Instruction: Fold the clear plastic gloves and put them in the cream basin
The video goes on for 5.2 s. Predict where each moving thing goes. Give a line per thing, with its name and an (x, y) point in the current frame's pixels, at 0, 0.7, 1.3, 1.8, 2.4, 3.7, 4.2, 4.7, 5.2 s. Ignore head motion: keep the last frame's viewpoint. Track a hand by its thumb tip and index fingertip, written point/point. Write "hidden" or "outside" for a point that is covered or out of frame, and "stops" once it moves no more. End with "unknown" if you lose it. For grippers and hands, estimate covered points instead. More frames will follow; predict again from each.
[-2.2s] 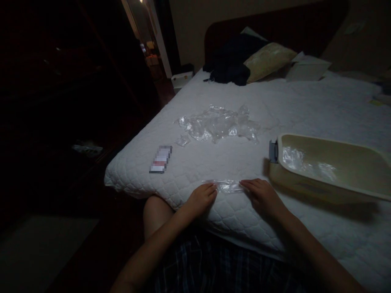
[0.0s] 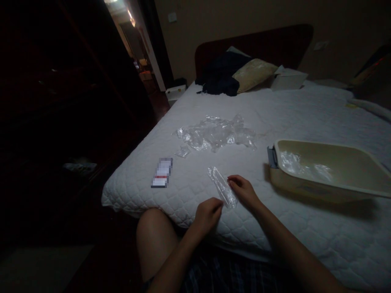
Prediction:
clear plastic glove: (222, 186) (225, 187) (223, 188) (220, 180) (218, 178) (220, 178) (229, 189) stops
left hand: (221, 207)/(225, 205) (220, 201)/(225, 191) (217, 195)/(221, 189) (218, 189)/(219, 192) (216, 182)/(213, 184) (219, 190)/(221, 181) (226, 192)/(225, 186) (224, 191)/(223, 189) (225, 193)/(223, 190)
right hand: (230, 182)/(228, 179) (238, 190)/(231, 185) (232, 190)/(224, 187) (229, 188)/(227, 189) (225, 183)/(226, 182) (226, 187)/(222, 183) (234, 182)/(234, 187) (231, 188)/(230, 184) (233, 187)/(230, 184)

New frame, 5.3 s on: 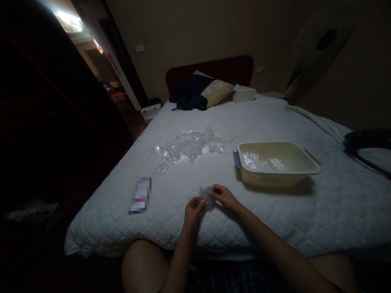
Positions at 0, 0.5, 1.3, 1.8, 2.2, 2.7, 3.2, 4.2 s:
clear plastic glove: (206, 197) (245, 176) (275, 164) (274, 165) (267, 166) hidden hidden hidden
left hand: (204, 201)/(204, 198) (205, 189)/(205, 190) (201, 184)/(201, 186) (201, 184)/(201, 187) (201, 184)/(201, 187) (199, 184)/(201, 187) (197, 185)/(200, 189) (165, 173)/(167, 171)
right hand: (209, 192)/(208, 190) (251, 169)/(251, 169) (277, 158)/(275, 157) (271, 158)/(272, 158) (276, 169)/(268, 167) (245, 144)/(243, 144) (199, 173)/(197, 169) (201, 175)/(199, 171)

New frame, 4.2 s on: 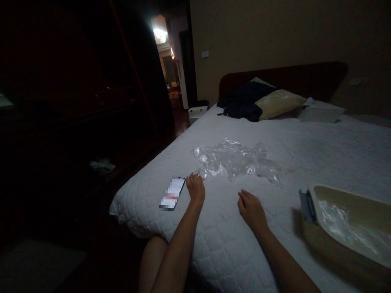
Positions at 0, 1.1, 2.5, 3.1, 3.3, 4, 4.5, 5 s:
clear plastic glove: (195, 176) (230, 210) (239, 209) (240, 210) (243, 210) (250, 213) (248, 212) (241, 211)
left hand: (200, 180)/(202, 178) (220, 201)/(220, 204) (230, 203)/(228, 199) (224, 198)/(222, 193) (228, 199)/(228, 195) (239, 213)/(233, 198) (232, 207)/(229, 203) (226, 203)/(221, 196)
right hand: (241, 200)/(238, 194) (243, 212)/(245, 203) (257, 210)/(256, 207) (266, 209)/(268, 204) (267, 210)/(270, 204) (276, 220)/(274, 211) (275, 216)/(276, 211) (272, 209)/(271, 204)

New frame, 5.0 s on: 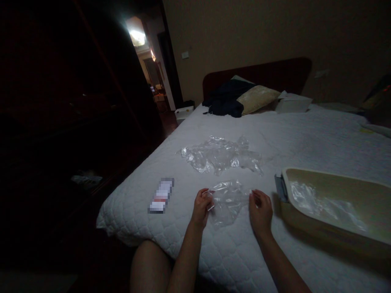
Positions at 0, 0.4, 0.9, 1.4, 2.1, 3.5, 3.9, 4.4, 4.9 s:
clear plastic glove: (227, 202) (226, 199) (227, 198) (236, 214) (227, 216) (230, 218) (230, 226) (224, 224) (222, 222)
left hand: (212, 196)/(208, 191) (210, 195)/(206, 190) (206, 193)/(207, 187) (205, 193)/(211, 191) (215, 196)/(215, 199) (209, 206)/(220, 203) (215, 198)/(222, 198) (208, 193)/(217, 203) (210, 192)/(210, 196)
right hand: (253, 196)/(252, 191) (229, 217)/(234, 200) (236, 203)/(234, 202) (248, 200)/(244, 198) (240, 200)/(236, 196) (246, 195)/(244, 193) (243, 194)/(242, 194) (238, 195)/(238, 197) (242, 195)/(246, 191)

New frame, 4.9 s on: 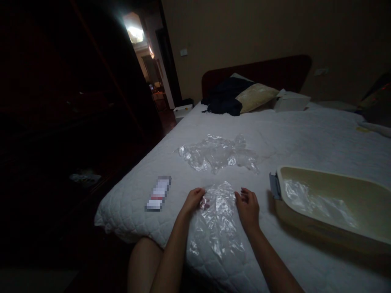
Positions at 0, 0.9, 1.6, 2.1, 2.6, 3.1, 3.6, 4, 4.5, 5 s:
right hand: (237, 193)/(241, 189) (231, 200)/(230, 202) (255, 204)/(255, 197) (232, 198)/(229, 194) (249, 196)/(250, 191) (231, 201)/(233, 200) (240, 200)/(239, 198) (248, 203)/(253, 195) (244, 200)/(243, 194) (251, 196)/(247, 194)

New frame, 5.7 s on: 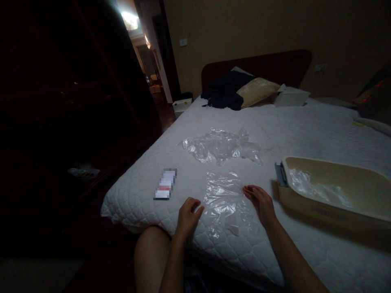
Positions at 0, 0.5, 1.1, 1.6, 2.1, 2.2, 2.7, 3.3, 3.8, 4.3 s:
clear plastic glove: (227, 204) (221, 203) (229, 200) (228, 200) (227, 198) (226, 198) (228, 198) (231, 197) (232, 198) (233, 200)
left hand: (203, 207)/(202, 206) (198, 207)/(198, 207) (185, 200)/(187, 200) (187, 200)/(188, 200) (208, 199)/(212, 192) (211, 199)/(213, 191) (210, 200)/(212, 194) (212, 200)/(215, 200) stops
right hand: (253, 189)/(251, 187) (237, 191)/(236, 190) (203, 223)/(202, 224) (219, 193)/(219, 196) (222, 192)/(223, 194) (223, 193)/(224, 195) (228, 194)/(227, 191) (224, 208)/(220, 206) (215, 236)/(216, 234) (222, 246)/(217, 243)

